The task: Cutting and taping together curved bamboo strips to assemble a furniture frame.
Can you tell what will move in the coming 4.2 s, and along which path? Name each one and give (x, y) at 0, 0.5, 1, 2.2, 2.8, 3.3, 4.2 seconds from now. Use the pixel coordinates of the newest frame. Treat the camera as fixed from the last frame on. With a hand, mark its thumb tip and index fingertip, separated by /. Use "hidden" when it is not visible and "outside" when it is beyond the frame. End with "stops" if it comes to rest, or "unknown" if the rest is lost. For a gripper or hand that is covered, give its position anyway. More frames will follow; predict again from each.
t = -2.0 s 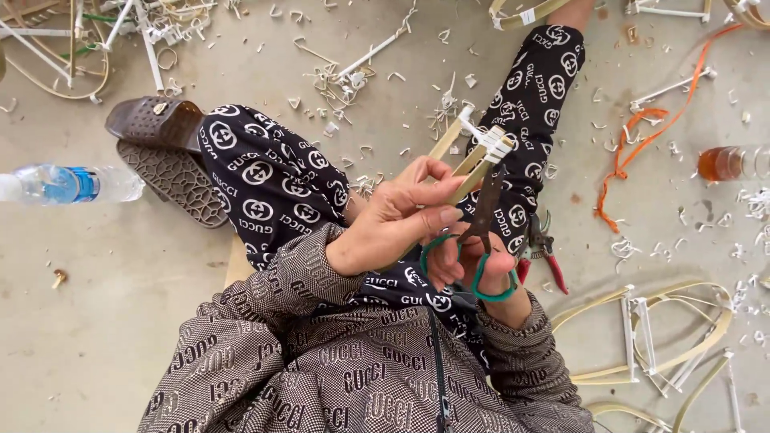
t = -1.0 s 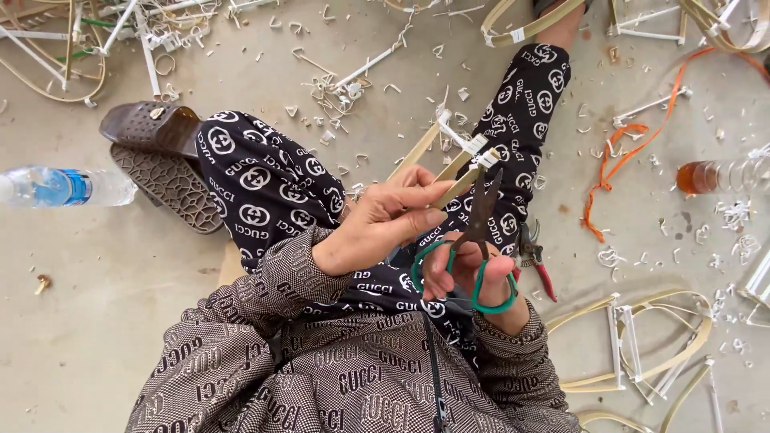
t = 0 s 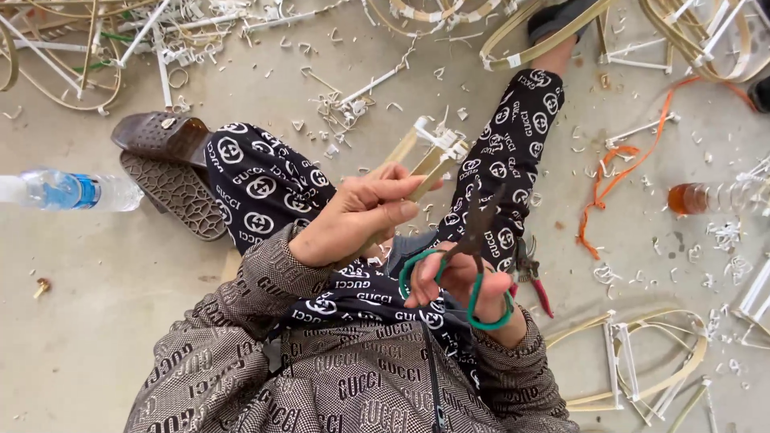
green-handled scissors: (470, 243) (469, 237) (466, 231) (541, 183) (436, 230) (442, 231) (470, 207)
curved bamboo frame with white crossbars: (419, 162) (431, 179) (417, 168) (323, 147) (364, 151) (380, 163) (344, 161)
left hand: (412, 212)/(436, 185) (426, 230)/(450, 208) (432, 230)/(455, 197) (371, 219)/(391, 187) (379, 219)/(398, 187) (398, 231)/(419, 205) (381, 237)/(404, 220)
right hand: (515, 278)/(430, 275) (509, 267)/(435, 276) (483, 257)/(441, 250) (552, 210)/(500, 224) (479, 264)/(407, 268) (472, 262)/(420, 260) (438, 209)/(452, 202)

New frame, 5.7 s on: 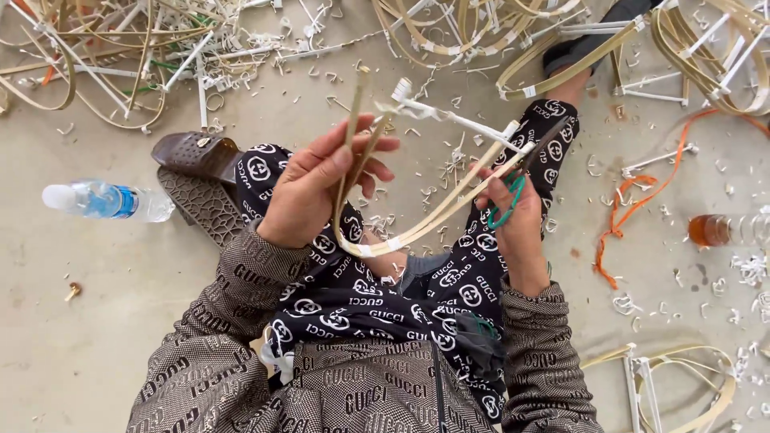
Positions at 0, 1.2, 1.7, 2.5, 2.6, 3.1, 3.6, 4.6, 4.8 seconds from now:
green-handled scissors: (522, 174) (445, 246) (461, 239) (456, 244) (459, 243) (548, 212) (487, 238) (450, 199) (529, 196)
curved bamboo frame with white crossbars: (415, 192) (401, 190) (420, 194) (421, 185) (427, 191) (379, 183) (362, 150) (367, 306) (372, 316)
left hand: (344, 147)/(368, 115) (419, 193)/(436, 173) (440, 218)/(460, 191) (429, 207)/(448, 183) (433, 212)/(452, 189) (411, 207)/(424, 174) (289, 104)/(291, 75) (403, 214)/(421, 184) (410, 200)/(429, 187)
right hand: (498, 177)/(499, 169) (470, 272)/(415, 279) (490, 271)/(433, 271) (494, 276)/(420, 279) (496, 277)/(423, 277) (594, 247)/(509, 247) (472, 232)/(459, 213) (431, 215)/(434, 192) (476, 204)/(493, 173)

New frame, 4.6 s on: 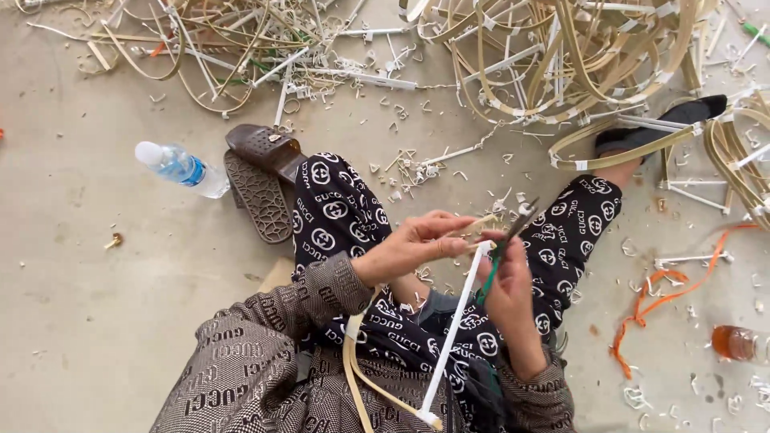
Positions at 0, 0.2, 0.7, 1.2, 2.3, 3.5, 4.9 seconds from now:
green-handled scissors: (503, 244) (584, 259) (511, 270) (600, 272) (505, 214) (559, 234) outside
curved bamboo frame with white crossbars: (403, 325) (405, 335) (344, 307) (356, 335) (420, 317) (518, 222) hidden
left hand: (461, 246)/(482, 223) (467, 235)/(486, 228) (446, 226)/(465, 223) (451, 268)/(470, 261) (440, 219)/(453, 208) (475, 239)/(507, 195) unknown
right hand: (481, 254)/(488, 234) (530, 254)/(551, 229) (534, 293)/(476, 287) (587, 293)/(542, 284) (474, 219)/(485, 212) (527, 235)/(531, 227) outside

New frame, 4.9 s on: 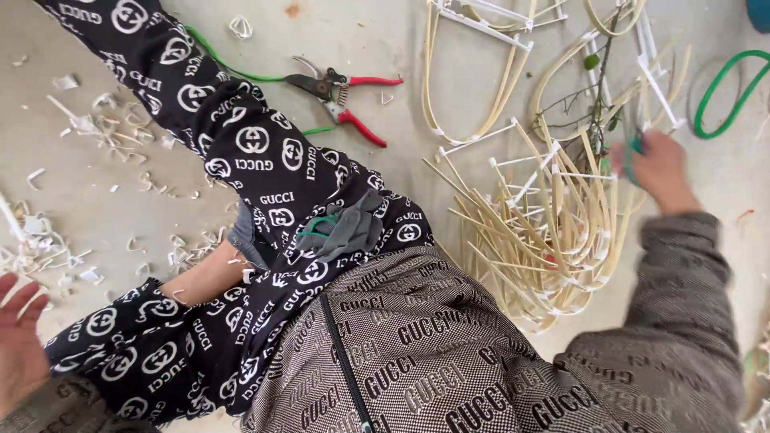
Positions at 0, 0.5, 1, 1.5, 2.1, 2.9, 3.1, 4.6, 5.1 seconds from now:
green-handled scissors: (633, 144) (470, 44) (321, 228) (212, 216) (153, 223) (200, 286) (222, 263) (228, 287) (230, 282)
curved bamboo frame with white crossbars: (659, 90) (470, 29) (218, 197) (127, 339) (103, 276) (102, 291) (115, 302) (104, 293) (81, 331)
right hand: (609, 149)/(619, 164) (452, 70)/(465, 51) (338, 298)/(318, 265) (245, 281)/(209, 216) (167, 279)/(152, 255) (227, 320)/(251, 305) (266, 277)/(256, 294) (264, 301)/(276, 316) (255, 315)/(244, 289)

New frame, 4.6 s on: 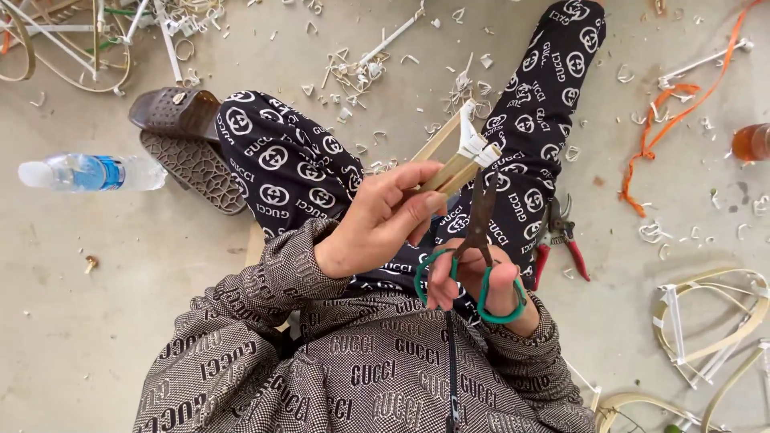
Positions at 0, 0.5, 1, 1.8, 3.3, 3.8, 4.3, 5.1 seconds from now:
green-handled scissors: (475, 238) (476, 237) (485, 237) (485, 236) (662, 238) (479, 245) (484, 240) (480, 251)
curved bamboo frame with white crossbars: (445, 166) (441, 169) (413, 150) (406, 150) (393, 169) (438, 165) (441, 171) (421, 159)
left hand: (435, 199)/(450, 175) (442, 213)/(455, 186) (420, 191)/(429, 164) (434, 209)/(443, 188) (416, 212)/(431, 195) (434, 207)/(449, 184) (443, 221)/(455, 198) (415, 205)/(427, 183)
right hand: (519, 272)/(439, 279) (493, 270)/(445, 245) (525, 272)/(451, 252) (505, 267)/(461, 237) (661, 273)/(583, 261) (515, 281)/(441, 280) (517, 273)/(442, 256) (529, 295)/(439, 286)

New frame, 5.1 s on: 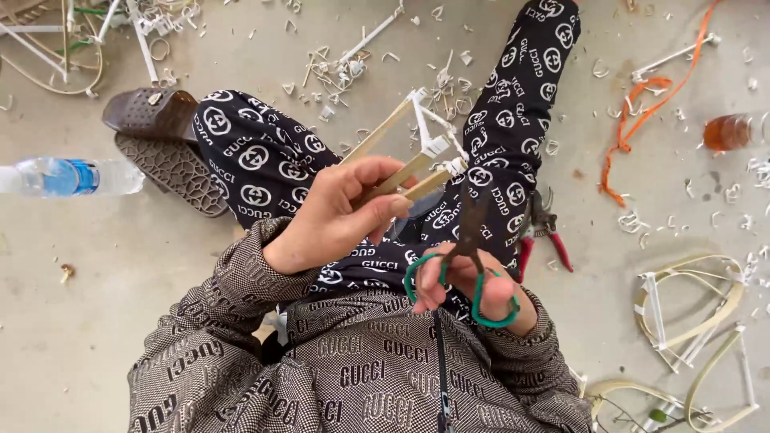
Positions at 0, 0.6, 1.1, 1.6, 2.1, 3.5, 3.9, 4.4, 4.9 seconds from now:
green-handled scissors: (467, 247) (674, 209) (603, 160) (544, 149) (667, 189) (662, 186) (543, 155) (503, 114) (503, 121)
curved bamboo frame with white crossbars: (407, 156) (390, 152) (431, 173) (279, 133) (297, 125) (266, 144) (329, 138) (399, 185) (453, 127)
left hand: (401, 203)/(413, 180) (382, 198)/(394, 186) (407, 210)/(423, 197) (401, 197)/(402, 178) (392, 181)/(395, 164) (388, 178)/(389, 169) (404, 201)/(402, 179) (301, 243)/(342, 222) (397, 158)/(404, 121)
right hand: (515, 288)/(428, 283) (696, 262)/(623, 221) (516, 164)/(545, 160) (473, 195)/(489, 165) (552, 189)/(587, 178) (664, 198)/(593, 189) (538, 175)/(491, 160) (461, 131)/(459, 119) (459, 152)/(464, 142)

